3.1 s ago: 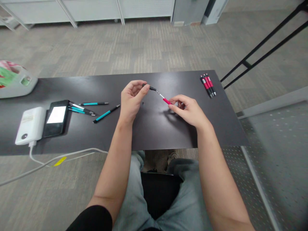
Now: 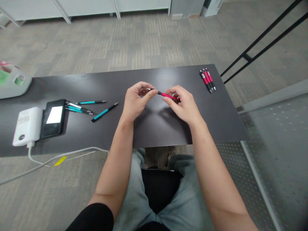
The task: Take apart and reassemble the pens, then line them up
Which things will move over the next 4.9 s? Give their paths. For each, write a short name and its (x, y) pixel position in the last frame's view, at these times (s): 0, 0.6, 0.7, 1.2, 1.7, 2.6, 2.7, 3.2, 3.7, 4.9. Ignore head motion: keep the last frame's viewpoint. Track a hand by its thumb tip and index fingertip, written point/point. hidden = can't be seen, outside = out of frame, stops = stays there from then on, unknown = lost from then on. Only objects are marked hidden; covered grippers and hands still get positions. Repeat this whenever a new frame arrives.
left hand: (165, 91)/(152, 91) (164, 91)/(152, 90) (165, 91)/(152, 90) (165, 89)/(152, 90) (165, 89)/(153, 88) (150, 87)/(144, 87) (151, 84)/(144, 86) (153, 89)/(148, 87) (157, 95)/(152, 88) (158, 91)/(150, 92)

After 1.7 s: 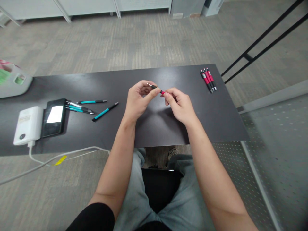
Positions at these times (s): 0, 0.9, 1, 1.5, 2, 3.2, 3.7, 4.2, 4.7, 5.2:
red pen barrel: (165, 94) (168, 95) (168, 95) (170, 95) (169, 95) (167, 98) (164, 96) (160, 95) (160, 93) (183, 79)
black pen grip section: (156, 89) (158, 92) (158, 92) (160, 91) (159, 92) (158, 94) (157, 91) (154, 89) (152, 87) (172, 89)
left hand: (166, 89)/(153, 88) (151, 86)/(145, 87) (152, 84)/(145, 86) (154, 89)/(148, 87) (158, 95)/(152, 88) (159, 91)/(150, 91) (158, 85)/(151, 88) (154, 80)/(148, 85) (151, 77)/(147, 84) (165, 93)/(160, 93)
right hand: (162, 93)/(162, 99) (162, 97)/(165, 98) (161, 98)/(165, 98) (163, 97)/(166, 97) (162, 98)/(166, 97) (159, 99)/(163, 99) (160, 94)/(160, 99) (153, 94)/(157, 96) (159, 92)/(162, 94) (176, 81)/(177, 82)

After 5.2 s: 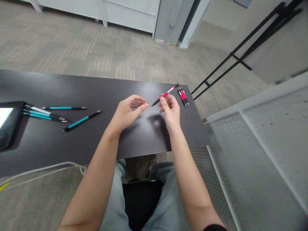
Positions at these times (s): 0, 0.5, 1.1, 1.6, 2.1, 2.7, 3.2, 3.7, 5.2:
red pen barrel: (165, 95) (180, 94) (179, 94) (178, 94) (180, 98) stops
black pen grip section: (156, 102) hidden hidden hidden (183, 104) stops
white pen barrel: (39, 110) (39, 110) (39, 110) (39, 110) (39, 110) (39, 112) (34, 81) (155, 91) (148, 107)
black pen grip section: (55, 116) (55, 116) (55, 116) (55, 116) (55, 116) (58, 107) (60, 98) (152, 100) (143, 100)
left hand: (150, 105)/(145, 104) (138, 103)/(138, 104) (139, 103)/(138, 104) (142, 104)/(141, 107) (148, 107)/(148, 109) (150, 109)/(149, 108) unknown
right hand: (160, 96)/(160, 96) (178, 98)/(182, 100) (180, 98)/(183, 101) (177, 92)/(180, 95) (72, 112)/(72, 114) (61, 114)/(63, 115) (52, 96)/(62, 96) (150, 94)/(164, 79) (147, 100)/(143, 115)

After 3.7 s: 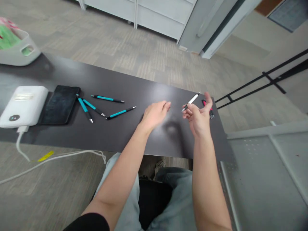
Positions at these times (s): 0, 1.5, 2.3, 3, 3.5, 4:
white pen barrel: (193, 99) (187, 114) (183, 113) (185, 115) (186, 114) (183, 112)
black pen grip section: (186, 107) (184, 106) (179, 106) (180, 107) (182, 105) (181, 104)
left hand: (171, 103)/(170, 111) (181, 93)/(180, 99) (179, 93)/(174, 98) (155, 106)/(155, 106) (177, 105)/(173, 102) (182, 97)/(178, 102)
right hand: (186, 101)/(199, 89) (188, 107)/(175, 119) (174, 108)/(174, 109) (176, 112)/(179, 113) (182, 108)/(175, 112) (181, 106)/(172, 115)

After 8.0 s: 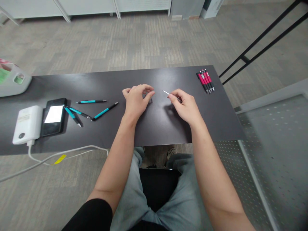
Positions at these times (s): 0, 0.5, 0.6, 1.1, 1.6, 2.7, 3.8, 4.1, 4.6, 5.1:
white pen barrel: (172, 97) (170, 98) (174, 98) (177, 95) (175, 98) (171, 96) (168, 98) (168, 98) (172, 92) (189, 82)
thin white ink refill: (167, 92) (157, 90) (151, 91) (162, 100) (158, 100) stops
left hand: (154, 95)/(154, 93) (151, 78)/(146, 82) (145, 76)/(141, 80) (161, 99)/(159, 92) (158, 103)/(162, 99) (152, 96)/(153, 93) (128, 85)/(127, 87) (156, 96)/(157, 95) (159, 101)/(161, 101) (163, 86)/(159, 90)
right hand: (166, 95)/(169, 100) (163, 97)/(165, 101) (169, 96)/(170, 100) (174, 94)/(172, 96) (171, 98)/(168, 99) (173, 101)/(172, 96) (197, 90)/(199, 91) (176, 96)/(180, 96) (171, 97)/(174, 97) (180, 89)/(182, 85)

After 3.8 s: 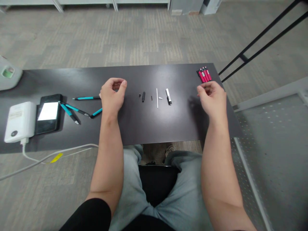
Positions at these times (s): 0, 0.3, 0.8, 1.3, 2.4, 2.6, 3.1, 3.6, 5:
white pen barrel: (168, 96) (168, 96) (172, 90) (191, 79) (169, 90) (171, 89) (181, 85) (165, 93) (163, 93)
thin white ink refill: (157, 98) (157, 98) (157, 98) (157, 98) (157, 98) (158, 99) (160, 92) (149, 77) (156, 85)
left hand: (127, 82)/(126, 84) (156, 94)/(158, 92) (159, 98)/(161, 99) (164, 83)/(160, 87) (157, 94)/(154, 93) (159, 100)/(154, 100) (156, 95)/(155, 96) (156, 76)/(150, 79) (163, 80)/(154, 84)
right hand: (198, 87)/(199, 88) (176, 94)/(180, 93) (171, 95)/(175, 95) (181, 86)/(183, 83) (167, 97)/(168, 94) (169, 96)/(170, 93) (176, 92)/(179, 90) (166, 100)/(164, 97) (163, 100)/(162, 98)

